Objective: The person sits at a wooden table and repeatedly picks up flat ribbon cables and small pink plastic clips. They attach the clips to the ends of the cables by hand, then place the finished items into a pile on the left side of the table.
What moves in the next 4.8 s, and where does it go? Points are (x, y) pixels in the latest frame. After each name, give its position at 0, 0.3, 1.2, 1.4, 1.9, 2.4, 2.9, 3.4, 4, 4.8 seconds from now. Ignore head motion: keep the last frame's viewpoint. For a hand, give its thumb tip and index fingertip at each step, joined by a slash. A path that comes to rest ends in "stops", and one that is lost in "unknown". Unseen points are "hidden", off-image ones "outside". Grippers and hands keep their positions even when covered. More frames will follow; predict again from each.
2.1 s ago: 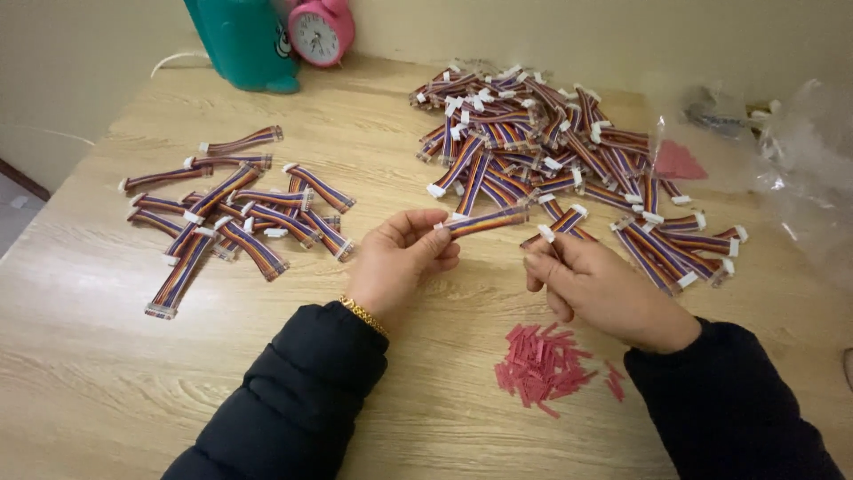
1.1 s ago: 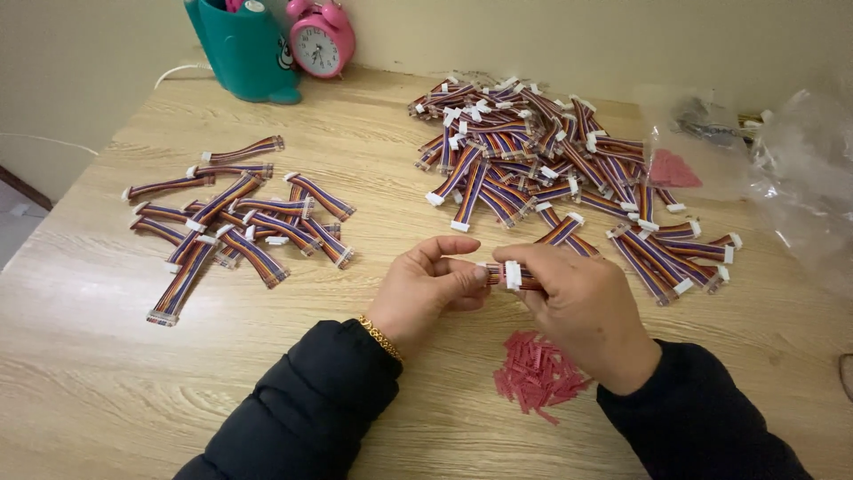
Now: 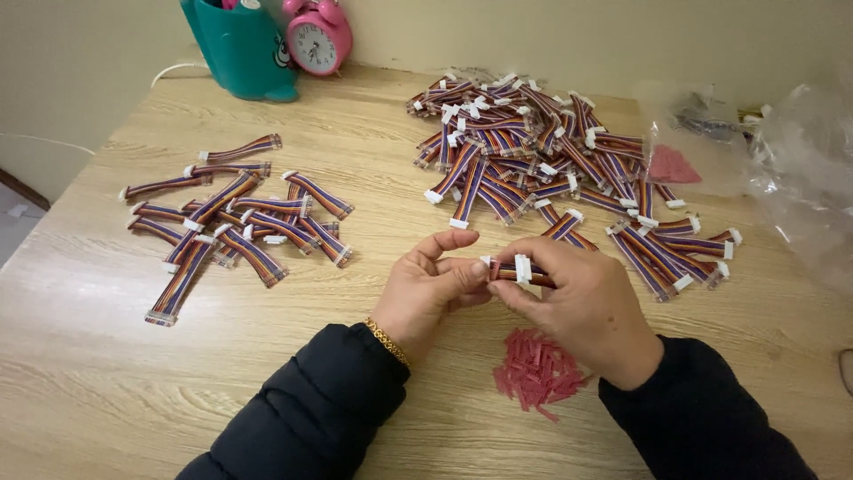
striped ribbon cable with white connector: (504, 269) (504, 275) (505, 265) (499, 269) (498, 273) (495, 284) (491, 268) (396, 248) (294, 225) (294, 225)
striped ribbon cable with white connector: (540, 276) (535, 283) (547, 253) (534, 276) (519, 278) (512, 286) (513, 273) (603, 233) (580, 242) (604, 227)
striped ribbon cable with white connector: (557, 231) (557, 231) (557, 231) (557, 231) (557, 231) (557, 231) (557, 231) (557, 231) (557, 248) (529, 253)
left hand: (485, 268)/(474, 239) (490, 273)/(478, 242) (474, 262)/(478, 246) (477, 266)/(480, 252) (482, 273)/(485, 259) (491, 283)/(491, 274) (491, 268)/(495, 256) (256, 174)/(246, 157) (465, 266)/(482, 243) (499, 278)/(497, 262)
right hand: (496, 282)/(495, 256) (504, 288)/(502, 262) (530, 263)/(542, 274) (508, 294)/(535, 282) (519, 281)/(531, 290) (515, 287)/(531, 301) (511, 276)/(520, 289) (569, 238)/(594, 229) (556, 259)/(574, 244) (557, 226)/(560, 227)

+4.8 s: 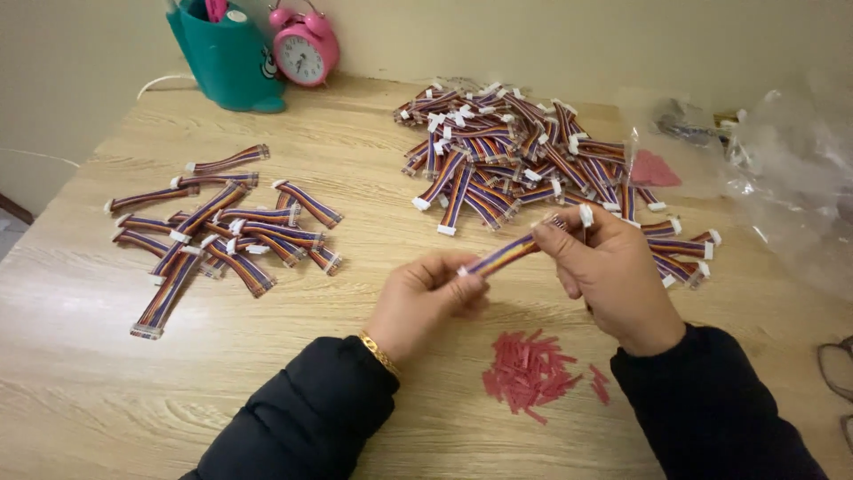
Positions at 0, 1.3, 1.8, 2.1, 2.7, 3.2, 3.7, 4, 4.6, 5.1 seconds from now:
striped ribbon cable with white connector: (585, 225) (611, 338) (598, 346) (626, 353) (629, 346) (535, 215) (502, 268) (491, 277) (506, 268) (506, 275)
striped ribbon cable with white connector: (509, 252) (482, 238) (483, 240) (483, 239) (486, 237) (458, 234) (454, 254) (446, 263) (459, 255) (459, 258)
left hand: (484, 278)/(483, 263) (446, 253)/(454, 245) (447, 255)/(455, 248) (447, 255)/(455, 247) (449, 256)/(455, 247) (452, 247)/(457, 242) (457, 264)/(451, 242) (458, 263)/(438, 233) (454, 262)/(443, 233) (452, 264)/(446, 233)
right hand: (540, 225)/(543, 227) (580, 343)/(586, 355) (571, 356)/(598, 361) (590, 371)/(612, 375) (591, 355)/(600, 361) (501, 222)/(494, 231) (505, 275)/(470, 236) (470, 281)/(455, 241) (466, 275)/(466, 251) (464, 281)/(459, 255)

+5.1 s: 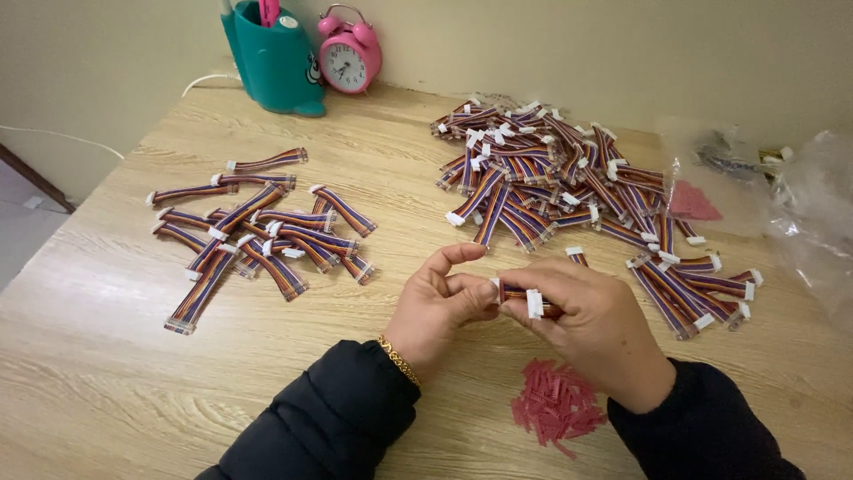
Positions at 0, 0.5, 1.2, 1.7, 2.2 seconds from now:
striped ribbon cable with white connector: (549, 307) (547, 296) (529, 297) (520, 302) (537, 292)
left hand: (489, 288)/(482, 255) (489, 285)/(491, 268) (489, 287)/(494, 277) (502, 298)/(506, 289) (493, 277)/(495, 262)
right hand: (505, 309)/(501, 281) (504, 323)/(507, 263) (526, 306)/(538, 306) (520, 305)/(537, 318) (540, 295)/(538, 304)

